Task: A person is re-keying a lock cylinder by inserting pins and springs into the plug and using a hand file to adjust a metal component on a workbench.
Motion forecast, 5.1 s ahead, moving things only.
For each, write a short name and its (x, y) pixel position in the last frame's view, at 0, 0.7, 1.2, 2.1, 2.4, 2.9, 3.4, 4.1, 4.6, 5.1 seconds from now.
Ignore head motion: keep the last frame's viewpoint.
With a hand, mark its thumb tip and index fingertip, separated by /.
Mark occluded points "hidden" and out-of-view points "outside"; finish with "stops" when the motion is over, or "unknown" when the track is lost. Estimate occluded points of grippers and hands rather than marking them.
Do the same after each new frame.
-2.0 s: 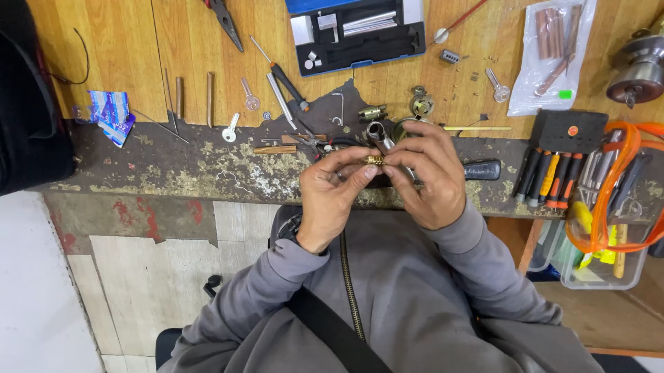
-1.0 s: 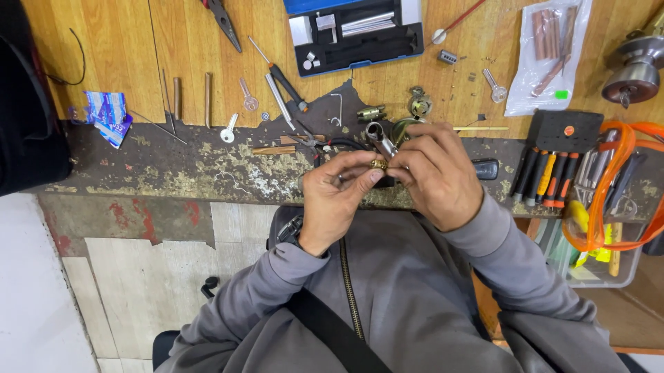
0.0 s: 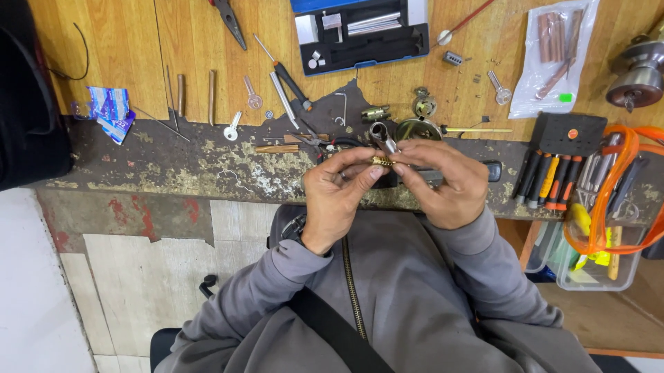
brass lock plug: (382, 162) (381, 160) (382, 160) (381, 160) (384, 160) (393, 170) (386, 161) stops
left hand: (379, 170)/(373, 149) (382, 169)/(375, 148) (381, 168)/(373, 148) (379, 167)/(374, 147) (378, 167)/(374, 146) (394, 178)/(390, 159) (383, 174)/(382, 153) stops
right hand: (395, 164)/(403, 152) (397, 158)/(395, 151) (397, 159)/(396, 150) (393, 162)/(395, 161) (396, 165)/(398, 152) (405, 174)/(407, 165) (469, 90)/(471, 87) (456, 87)/(455, 84) (471, 82)/(471, 83) (464, 84)/(465, 84)

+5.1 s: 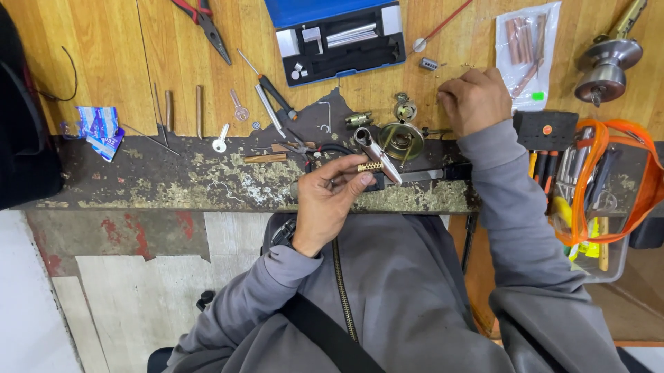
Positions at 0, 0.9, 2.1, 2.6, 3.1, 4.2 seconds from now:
right hand: (443, 90)/(443, 90) (382, 166)/(381, 161) (458, 107)/(462, 100) (432, 109)/(432, 104) (431, 104)/(436, 103) (396, 171)/(393, 169)

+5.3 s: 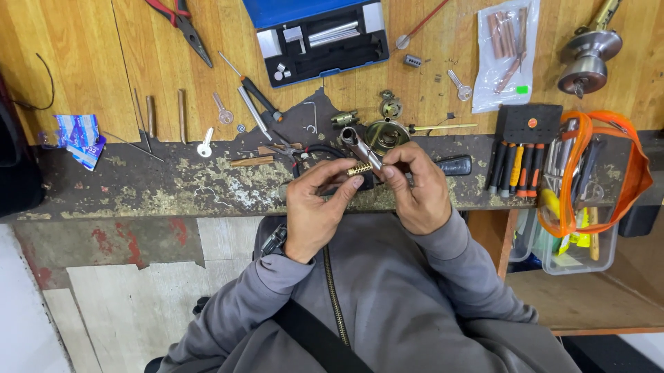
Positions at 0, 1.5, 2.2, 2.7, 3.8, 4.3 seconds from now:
right hand: (388, 164)/(387, 163) (367, 171)/(361, 169) (441, 82)/(441, 78) (425, 70)/(427, 69) (370, 171)/(362, 170) (379, 163)/(375, 156)

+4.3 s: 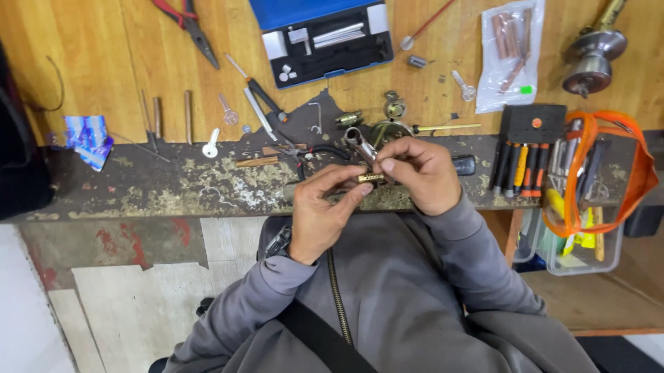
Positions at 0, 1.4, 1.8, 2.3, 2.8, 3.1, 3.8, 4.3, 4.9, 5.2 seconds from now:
brass lock plug: (370, 177) (367, 181) (366, 184) (372, 182) (316, 192) (218, 215) (220, 174) (260, 162) (236, 164) (248, 163)
silver key blank: (212, 144) (212, 144) (212, 144) (212, 144) (212, 144) (212, 144) (250, 156) (291, 150) hidden hidden
left hand: (371, 185)/(363, 168) (372, 188)/(366, 170) (374, 190)/(370, 172) (373, 191)/(366, 172) (321, 195)/(319, 180) (217, 213)/(216, 204) (209, 178)/(215, 166) (248, 168)/(252, 153) (231, 170)/(230, 152) (243, 168)/(244, 156)
right hand: (383, 162)/(379, 156) (378, 181)/(387, 160) (375, 182)/(379, 166) (390, 186)/(399, 147) (328, 196)/(323, 186) (238, 160)/(232, 150) (255, 143)/(260, 126) (302, 146)/(304, 145) (309, 131)/(304, 129) (314, 141)/(309, 128)

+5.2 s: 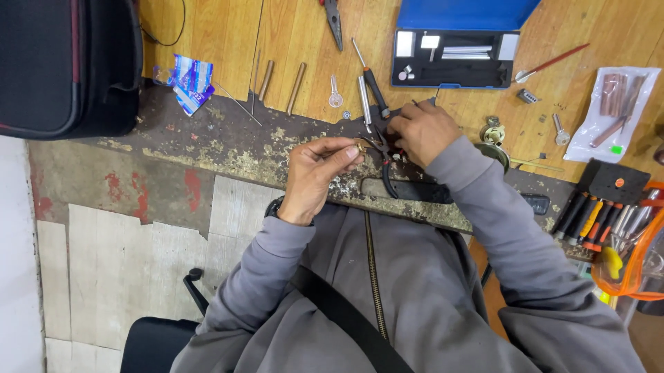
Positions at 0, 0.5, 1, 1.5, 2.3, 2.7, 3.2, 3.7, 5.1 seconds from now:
brass lock plug: (359, 148) (365, 143) (391, 154) (413, 163) (411, 163) (429, 172) (431, 177) stops
silver key blank: hidden hidden (428, 146) (445, 161) (425, 166) (454, 172) (459, 175) stops
left hand: (356, 151)/(353, 140) (360, 147)/(359, 135) (381, 157)/(385, 146) (400, 163)/(408, 151) (407, 164)/(406, 152) (444, 187)/(440, 161) (447, 190)/(441, 171) (453, 189)/(447, 170) (449, 190)/(447, 171)
right hand: (396, 143)/(396, 130) (406, 144)/(418, 139) (438, 145)/(438, 133) (458, 162)/(468, 158) (421, 165)/(423, 160) (453, 176)/(454, 168) (461, 181)/(464, 171) (460, 179)/(462, 172) (458, 177)/(463, 165)

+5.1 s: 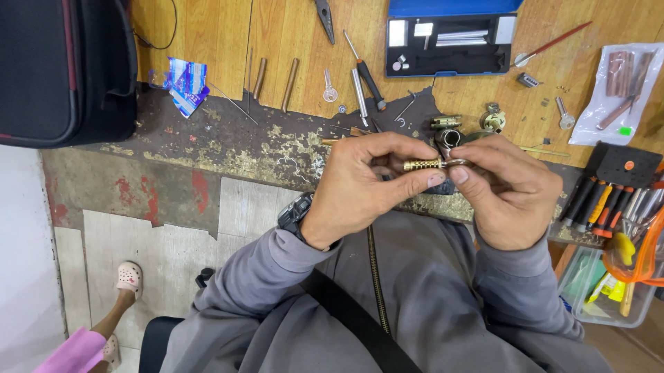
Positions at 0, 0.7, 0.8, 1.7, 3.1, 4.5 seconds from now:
brass lock plug: (423, 165) (284, 81) (258, 50) (261, 32) (261, 32) hidden
silver key blank: (453, 162) (521, 150) (505, 153) (417, 171) (382, 177) (331, 166)
flat hand file with black handle: (494, 190) (494, 190) (494, 190) (494, 190) (505, 204) (365, 139)
left hand: (440, 178)/(436, 159) (300, 80)/(300, 74) (269, 48)/(267, 51) (385, 162)/(389, 143) (371, 176)/(373, 175) (331, 172)/(331, 161)
right hand: (451, 165)/(456, 152) (530, 156)/(531, 149) (515, 160)/(521, 151) (425, 172)/(429, 175) (535, 211)/(529, 194) (368, 173)/(380, 164)

